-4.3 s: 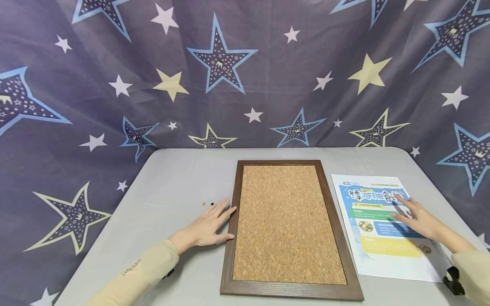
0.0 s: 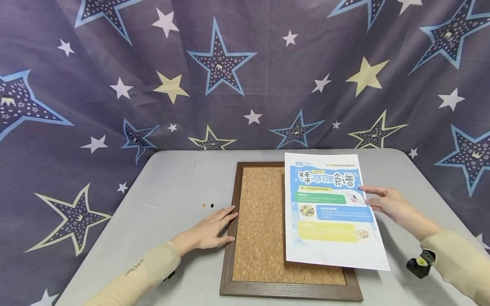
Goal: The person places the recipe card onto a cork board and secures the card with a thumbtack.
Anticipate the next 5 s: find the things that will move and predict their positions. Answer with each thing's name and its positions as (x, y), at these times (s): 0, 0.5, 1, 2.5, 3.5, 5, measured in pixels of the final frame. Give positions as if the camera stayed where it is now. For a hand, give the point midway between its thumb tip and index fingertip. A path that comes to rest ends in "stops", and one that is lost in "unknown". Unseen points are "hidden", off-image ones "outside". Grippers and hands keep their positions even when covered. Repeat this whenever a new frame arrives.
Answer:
colorful printed recipe card: (331, 208) (309, 210) (296, 214) (286, 222) stops
right hand: (352, 194) (334, 196) (322, 199) (311, 204) (311, 205) (311, 216)

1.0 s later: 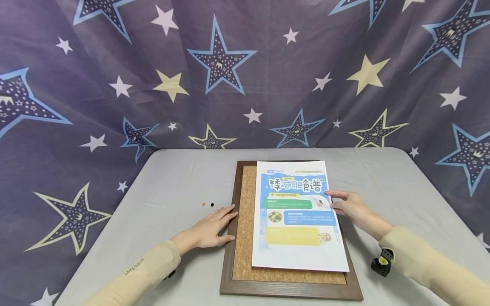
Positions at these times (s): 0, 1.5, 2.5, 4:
colorful printed recipe card: (296, 213) (286, 221) stops
right hand: (322, 198) (311, 203) (312, 204) (311, 215)

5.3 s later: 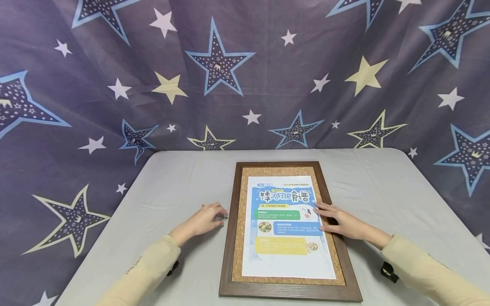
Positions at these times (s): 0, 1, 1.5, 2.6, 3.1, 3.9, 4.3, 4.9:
white thumbtack: hidden (222, 221) (223, 220) (224, 217) (231, 203) (266, 186) (278, 181) (296, 178)
left hand: (221, 219) (221, 219) (221, 219) (221, 215) (227, 202) (262, 185) (273, 180) (292, 176)

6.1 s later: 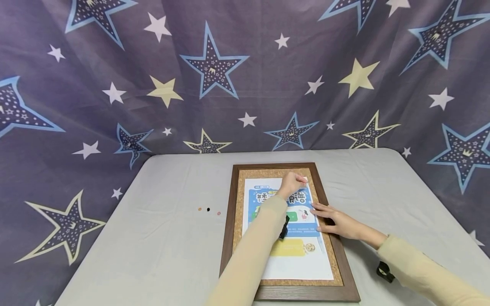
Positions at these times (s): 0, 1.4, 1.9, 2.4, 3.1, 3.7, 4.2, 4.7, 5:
left hand: (300, 183) (301, 183) (300, 182) (301, 183) (299, 183) (286, 186) (270, 186) (251, 191) (240, 194)

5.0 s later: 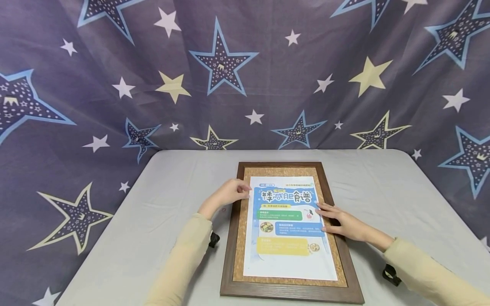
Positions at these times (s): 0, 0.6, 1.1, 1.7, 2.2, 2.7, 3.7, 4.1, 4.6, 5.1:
pink thumbtack: (224, 210) (224, 210) hidden hidden (223, 210) (224, 210) (224, 209) (224, 207) (229, 198) (240, 193)
left hand: (245, 192) (229, 201) (222, 208) (221, 210) (221, 210) (221, 210) (220, 209) (221, 205) (227, 197) (237, 191)

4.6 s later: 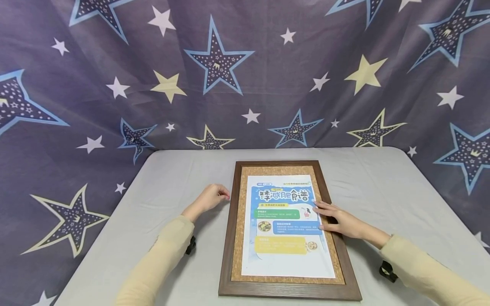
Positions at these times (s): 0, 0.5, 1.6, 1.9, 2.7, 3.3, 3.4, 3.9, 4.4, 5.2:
pink thumbtack: (227, 198) (237, 192) (249, 184) stops
left hand: (224, 196) (234, 190) (245, 183) stops

